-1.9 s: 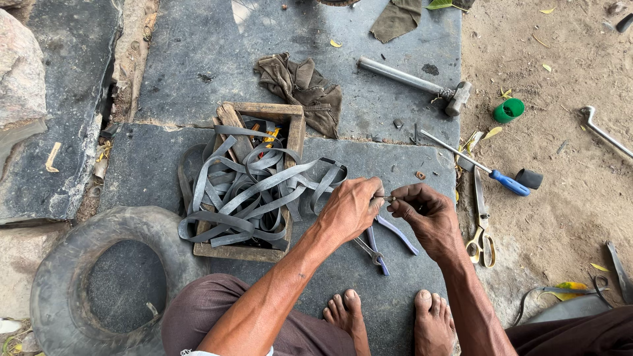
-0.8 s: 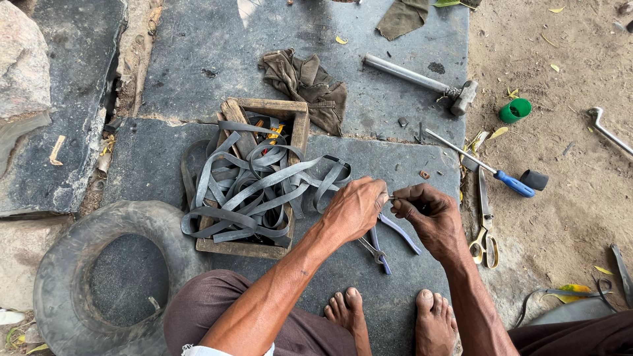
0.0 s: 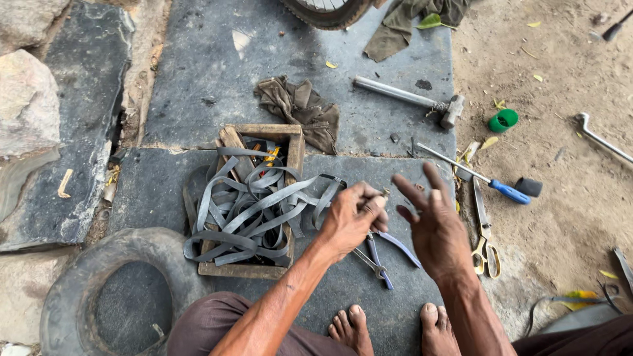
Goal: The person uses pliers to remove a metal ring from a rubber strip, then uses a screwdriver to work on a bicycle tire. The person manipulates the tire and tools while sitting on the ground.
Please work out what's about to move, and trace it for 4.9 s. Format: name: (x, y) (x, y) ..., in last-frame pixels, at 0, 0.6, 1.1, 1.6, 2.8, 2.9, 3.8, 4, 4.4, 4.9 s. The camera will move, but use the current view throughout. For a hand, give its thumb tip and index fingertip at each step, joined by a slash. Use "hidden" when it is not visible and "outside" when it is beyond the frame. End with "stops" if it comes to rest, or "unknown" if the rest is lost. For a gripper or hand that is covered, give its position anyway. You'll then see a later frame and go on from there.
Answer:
small metal valve piece: (384, 194) (372, 191) (363, 189) (368, 193) hidden hidden hidden hidden hidden hidden
left hand: (382, 199)/(382, 201) (379, 203)/(378, 202) (364, 199)/(365, 198) (367, 200)/(364, 199) (363, 192)/(350, 183) (315, 158)/(307, 149) (249, 150)/(248, 154) (251, 149)/(249, 152) (252, 148)/(250, 151) (220, 141)/(224, 145)
right hand: (439, 193)/(424, 170) (417, 203)/(402, 174) (422, 197)/(412, 175) (426, 192)/(413, 175) (412, 209)/(407, 211) (397, 207)/(391, 208) (447, 199)/(441, 192) (447, 184)/(444, 178) (444, 189)/(444, 185) (422, 179)/(433, 187)

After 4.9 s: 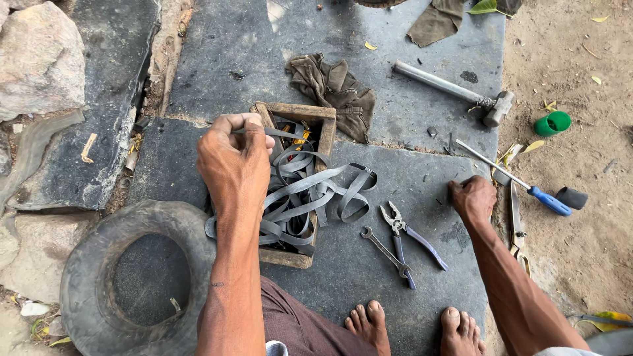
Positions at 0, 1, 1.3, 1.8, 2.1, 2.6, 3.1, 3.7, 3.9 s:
black rubber inner tube: (144, 279) (144, 279) (144, 279) (144, 279) (129, 281) outside (420, 230) (430, 215) (431, 213)
left hand: (258, 119)/(260, 124) (291, 107)/(286, 107) (172, 187)/(166, 180) (177, 302)/(148, 327) (108, 310)/(75, 324) (23, 249)/outside (356, 233)/(357, 220) (386, 232)/(387, 224) (388, 236)/(388, 228)
right hand: (449, 178)/(460, 187) (439, 203)/(431, 201) (470, 167)/(466, 169) (494, 200)/(490, 198) (527, 202)/(528, 198) (580, 206)/(580, 197) (600, 209)/(607, 201) (478, 221)/(477, 210) (443, 231)/(440, 225)

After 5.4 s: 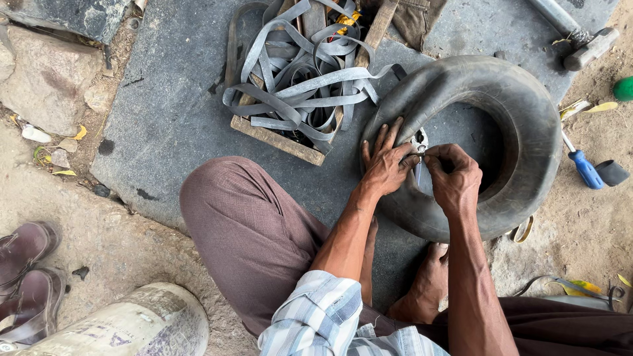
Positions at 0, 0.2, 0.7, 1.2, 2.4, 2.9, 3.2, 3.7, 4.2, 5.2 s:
black rubber inner tube: (462, 148) (463, 148) (462, 149) (471, 151) (445, 129) (470, 130) (465, 147) (458, 158) (465, 154) (467, 153)
small orange-handled screwdriver: hidden hidden hidden hidden hidden hidden hidden (450, 80) (457, 151) (446, 149)
left hand: (422, 159)/(418, 152) (423, 158)/(419, 152) (422, 159)/(419, 152) (421, 156)/(416, 132) (426, 155)/(424, 147) (420, 163)/(420, 158) (415, 168)/(422, 155) (425, 159)/(427, 151) stops
right hand: (428, 157)/(431, 154) (427, 157)/(428, 153) (452, 162)/(448, 149) (373, 138)/(366, 129) outside (346, 4)/outside outside (462, 89)/(471, 76) (472, 150)/(477, 145) (463, 145)/(466, 143)

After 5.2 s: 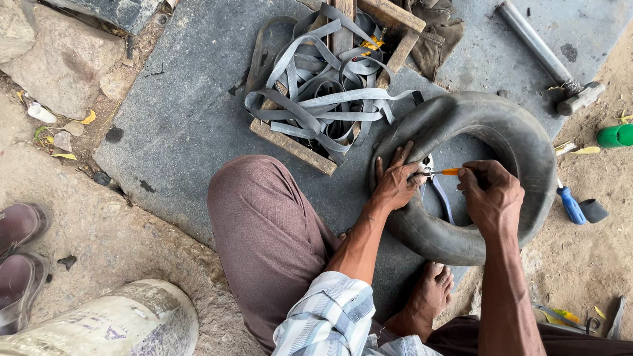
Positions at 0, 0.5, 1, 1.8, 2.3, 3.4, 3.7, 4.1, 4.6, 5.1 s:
right hand: (465, 170)/(468, 168) (465, 166)/(470, 168) (462, 165)/(472, 171) (454, 168)/(464, 169) (456, 168)/(462, 163) (476, 175)/(470, 166) (472, 175)/(469, 166) (469, 175)/(463, 166) (468, 167)/(482, 184) (453, 161)/(466, 166)

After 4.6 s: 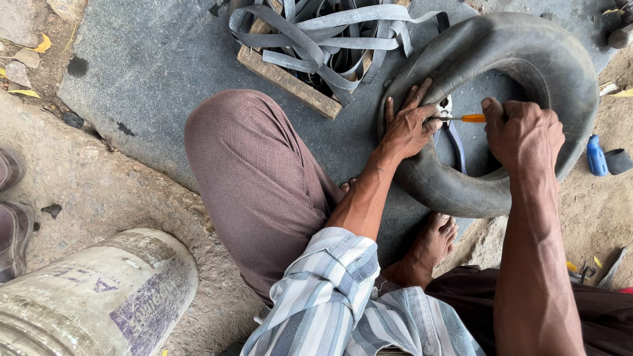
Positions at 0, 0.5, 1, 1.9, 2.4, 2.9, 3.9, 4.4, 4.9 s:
right hand: (488, 111)/(501, 131) (472, 104)/(485, 111) (482, 105)/(484, 111) (472, 108)/(476, 110) (470, 108)/(471, 111) (467, 114)/(473, 116) (476, 112)/(478, 112) (471, 111)/(479, 117) (473, 108)/(486, 128)

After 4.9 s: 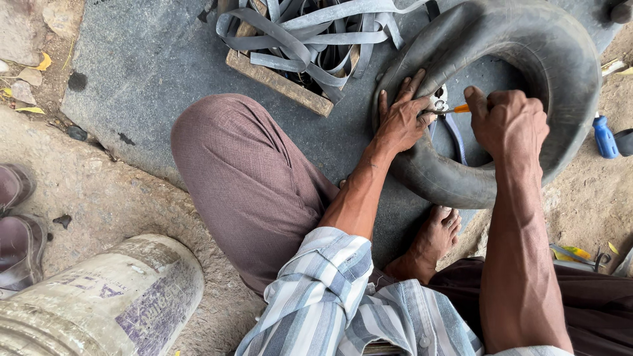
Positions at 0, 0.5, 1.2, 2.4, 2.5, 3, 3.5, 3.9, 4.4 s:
right hand: (470, 96)/(486, 116) (476, 103)/(480, 105) (476, 95)/(481, 116) (477, 91)/(477, 97) (475, 101)/(478, 103) (469, 95)/(473, 106) (467, 103)/(472, 101) (480, 97)/(478, 111) (471, 96)/(483, 129)

